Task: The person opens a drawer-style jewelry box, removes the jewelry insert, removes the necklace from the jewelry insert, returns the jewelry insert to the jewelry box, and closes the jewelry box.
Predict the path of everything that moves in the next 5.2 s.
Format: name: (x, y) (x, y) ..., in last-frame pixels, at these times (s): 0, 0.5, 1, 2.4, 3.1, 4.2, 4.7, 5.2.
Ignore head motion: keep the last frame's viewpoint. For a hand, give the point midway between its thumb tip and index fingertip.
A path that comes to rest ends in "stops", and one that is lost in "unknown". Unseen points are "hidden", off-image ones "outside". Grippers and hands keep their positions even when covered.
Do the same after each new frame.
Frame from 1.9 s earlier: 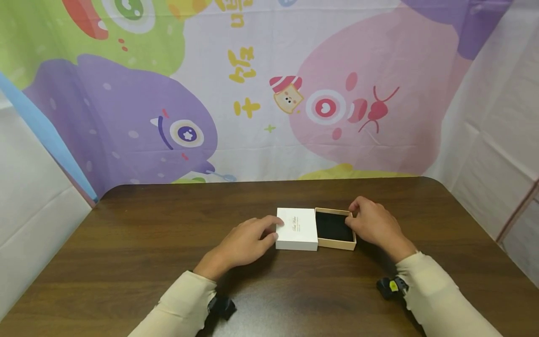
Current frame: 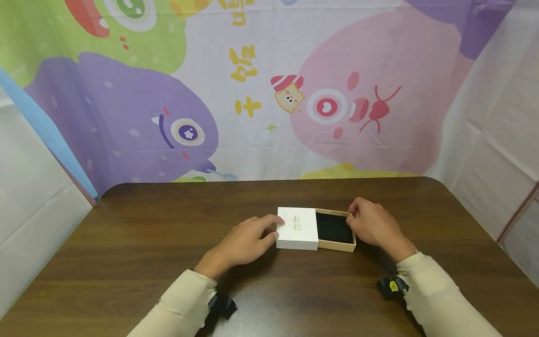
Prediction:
right hand: (343, 212) (343, 212) (342, 212) (337, 211) (336, 212) (332, 213) stops

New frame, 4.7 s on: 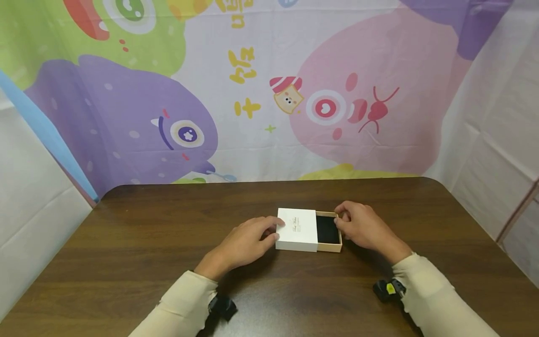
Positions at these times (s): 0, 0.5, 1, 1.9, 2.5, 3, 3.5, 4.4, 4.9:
right hand: (329, 214) (327, 215) (326, 215) (325, 214) (324, 215) (323, 216) (322, 217) (319, 217) (317, 220)

